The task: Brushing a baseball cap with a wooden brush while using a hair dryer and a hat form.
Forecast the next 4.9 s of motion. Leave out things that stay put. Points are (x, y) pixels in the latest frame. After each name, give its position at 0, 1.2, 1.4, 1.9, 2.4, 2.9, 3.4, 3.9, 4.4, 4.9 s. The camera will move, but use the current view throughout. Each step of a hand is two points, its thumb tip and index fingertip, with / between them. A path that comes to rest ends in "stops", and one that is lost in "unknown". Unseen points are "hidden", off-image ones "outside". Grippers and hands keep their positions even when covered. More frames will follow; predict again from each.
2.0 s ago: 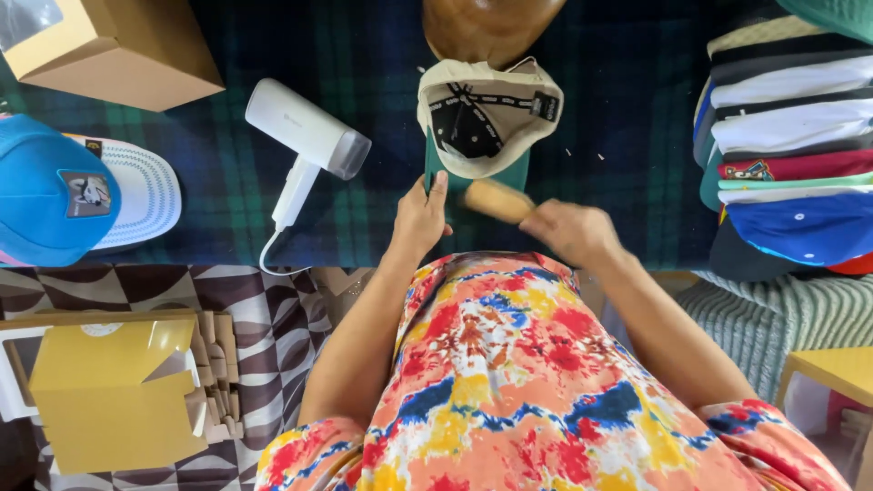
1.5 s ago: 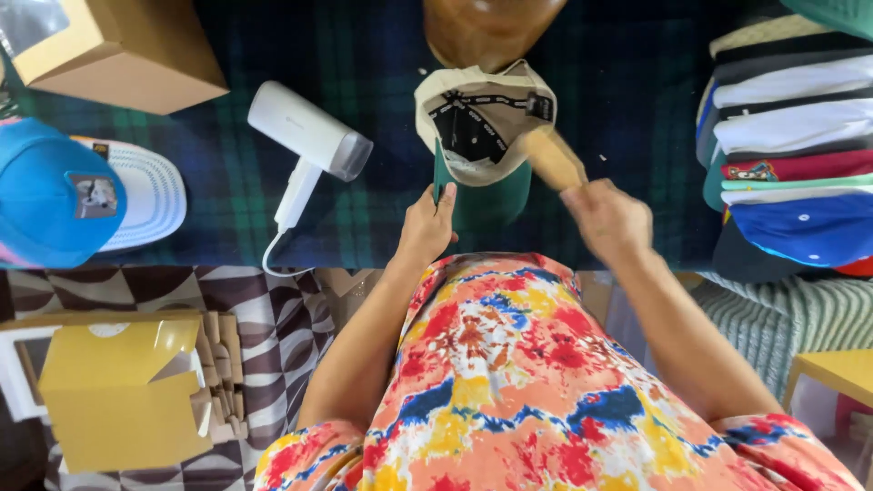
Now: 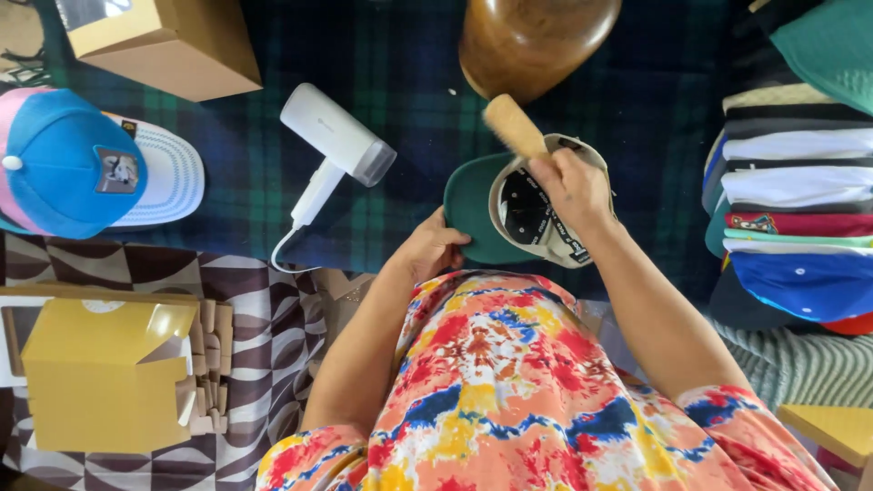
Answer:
beige cap with green brim: (525, 205) (503, 188) (505, 184) (510, 166) (501, 167) (509, 170) (504, 181) (510, 178) (510, 169) (508, 181)
wooden brush: (521, 135) (556, 166) (564, 184) (514, 162) (518, 196) (523, 172) (510, 173) (555, 152) (553, 152) (554, 163)
left hand: (476, 238)/(470, 210) (452, 218)/(443, 210) (452, 209)/(449, 196) (469, 219)/(456, 208) (460, 220)/(455, 216) (465, 223)/(459, 224) (461, 224)/(454, 224) (457, 227)/(449, 224) (462, 204)/(440, 178) (453, 222)/(446, 221)
right hand: (531, 167)/(553, 169) (577, 202)/(572, 206) (597, 216)/(589, 221) (528, 207)/(530, 177) (541, 221)/(541, 215) (541, 209)/(541, 196) (542, 204)/(527, 181) (569, 179)/(566, 149) (564, 187)/(564, 164) (565, 192)/(568, 169)

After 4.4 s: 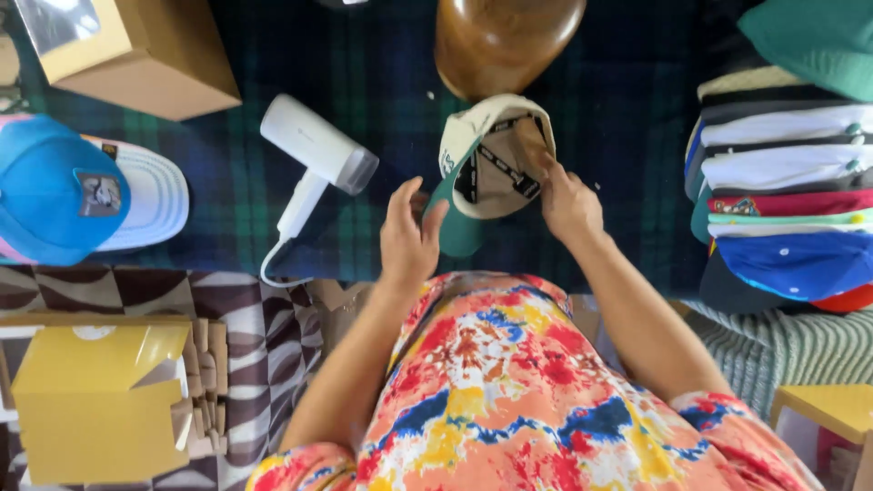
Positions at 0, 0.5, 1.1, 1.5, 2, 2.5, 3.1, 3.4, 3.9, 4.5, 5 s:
beige cap with green brim: (488, 166) (488, 178) (481, 180) (494, 185) (493, 176) (490, 163) (514, 146) (504, 153) (506, 160) (525, 165) (512, 152)
wooden brush: (533, 147) (534, 158) (500, 195) (546, 174) (495, 213) (536, 173) (565, 163) (496, 171) (500, 180) (516, 192) (563, 214)
left hand: (443, 205)/(419, 180) (435, 223)/(430, 222) (420, 224)/(410, 215) (430, 227)/(415, 216) (433, 216)/(415, 206) (415, 175)/(404, 159) (463, 159)/(457, 147) (473, 139)/(467, 120) (478, 141)/(475, 130) (495, 147)/(507, 140) (460, 133)/(452, 129)
right hand: (546, 182)/(545, 158) (547, 186)/(549, 163) (522, 220)/(511, 207) (549, 192)/(549, 168) (517, 241)/(513, 241) (554, 204)/(551, 182) (577, 197)/(580, 170) (512, 197)/(516, 194) (510, 211)/(509, 191) (525, 213)/(520, 196) (588, 247)/(575, 222)

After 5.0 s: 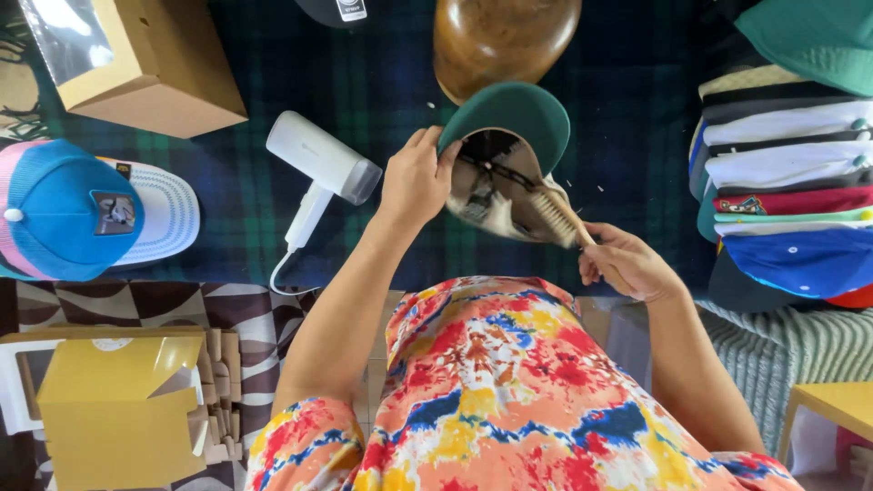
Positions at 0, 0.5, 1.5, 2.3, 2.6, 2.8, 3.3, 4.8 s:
beige cap with green brim: (507, 160) (471, 163) (510, 37) (502, 75) (496, 172) (495, 173) (492, 177) (489, 170)
wooden brush: (562, 218) (566, 213) (574, 194) (574, 194) (574, 194) (574, 194) (574, 194) (570, 213)
left hand: (455, 143)/(447, 140) (424, 184)/(428, 164) (458, 3)/outside outside (428, 102)/(437, 99) (412, 128)/(419, 125) (441, 217)/(439, 214) (404, 179)/(393, 174)
right hand: (587, 250)/(573, 225) (582, 229)/(596, 224) outside (551, 42)/(541, 29) (539, 139)/(533, 127) (548, 148)/(543, 139) (528, 221)/(531, 201) (563, 153)/(560, 157)

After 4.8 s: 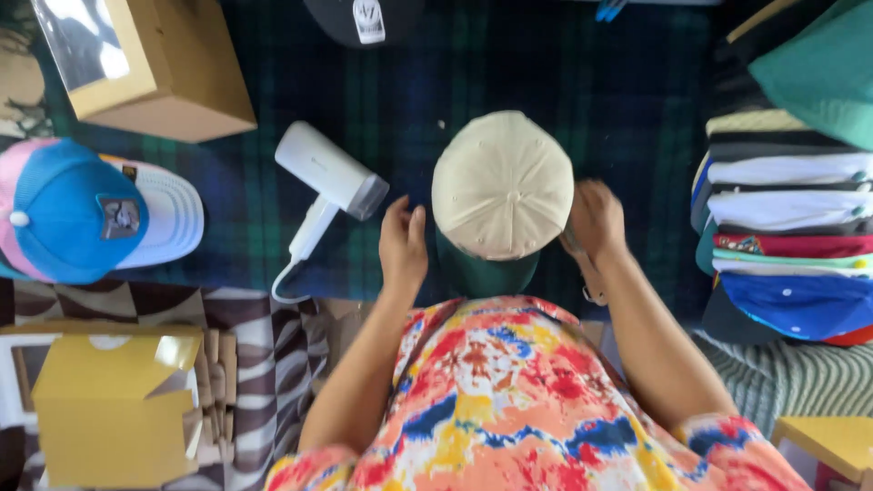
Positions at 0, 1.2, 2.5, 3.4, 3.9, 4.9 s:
wooden brush: (578, 254) (557, 113) (526, 137) (564, 210) (590, 146) (577, 224)
left hand: (417, 210)/(406, 201) (539, 259)/(514, 218) (526, 262)/(510, 219) (443, 243)/(450, 250) (442, 258)/(426, 247) (521, 238)/(506, 203)
right hand: (574, 189)/(571, 192) (576, 143)/(569, 89) (557, 167)/(551, 134) (573, 245)/(573, 218) (598, 168)/(602, 150) (572, 247)/(573, 228)

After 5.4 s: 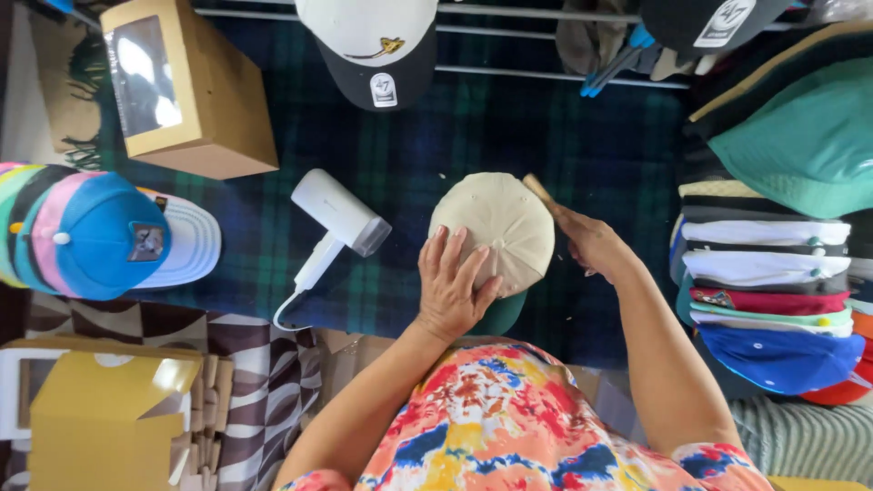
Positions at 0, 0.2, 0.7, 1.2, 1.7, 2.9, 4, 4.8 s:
wooden brush: (544, 198) (550, 184) (501, 236) (524, 172) (475, 187) (405, 258) (455, 198) (417, 296)
left hand: (500, 280)/(485, 247) (503, 285)/(490, 254) (474, 247)/(458, 251) (512, 166)/(486, 186) (453, 205)/(433, 215) (395, 276)/(392, 299) (437, 232)/(420, 240) (411, 322)/(421, 336)
right hand: (563, 210)/(550, 205) (550, 227)/(558, 215) (506, 274)/(510, 260) (512, 275)/(515, 260) (518, 270)/(516, 262) (524, 261)/(525, 252) (551, 241)/(552, 226) (548, 233)/(545, 208)

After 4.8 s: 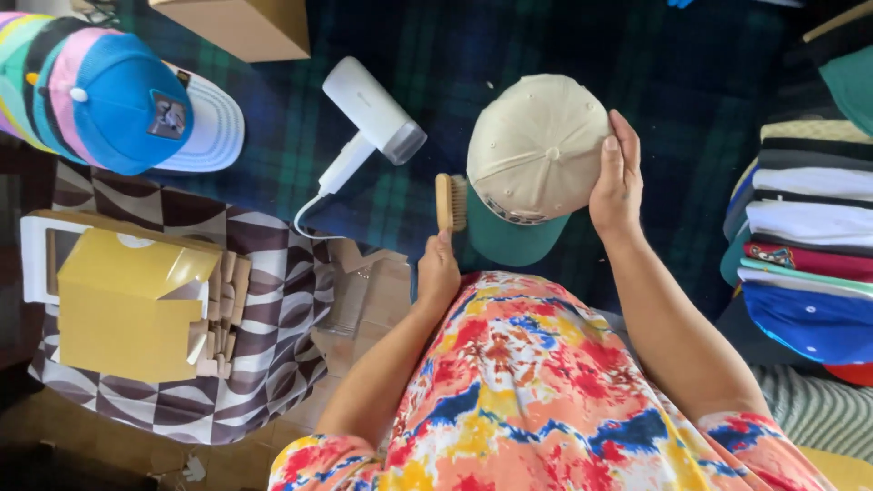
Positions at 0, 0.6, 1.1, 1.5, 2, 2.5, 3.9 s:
wooden brush: (449, 209) (517, 191) (451, 171) (518, 205) (615, 167) (621, 190) (579, 175)
left hand: (440, 233)/(447, 252) (502, 230)/(481, 247) (450, 211)/(459, 224) (479, 215)/(453, 193) (473, 212)/(472, 212) (475, 212)/(473, 213) (471, 205)/(471, 217)
right hand: (616, 140)/(616, 113) (610, 137)/(609, 111) (535, 220)/(546, 201) (539, 238)/(550, 228) (614, 201)/(603, 217) (613, 223)/(629, 242) (590, 211)/(610, 224)

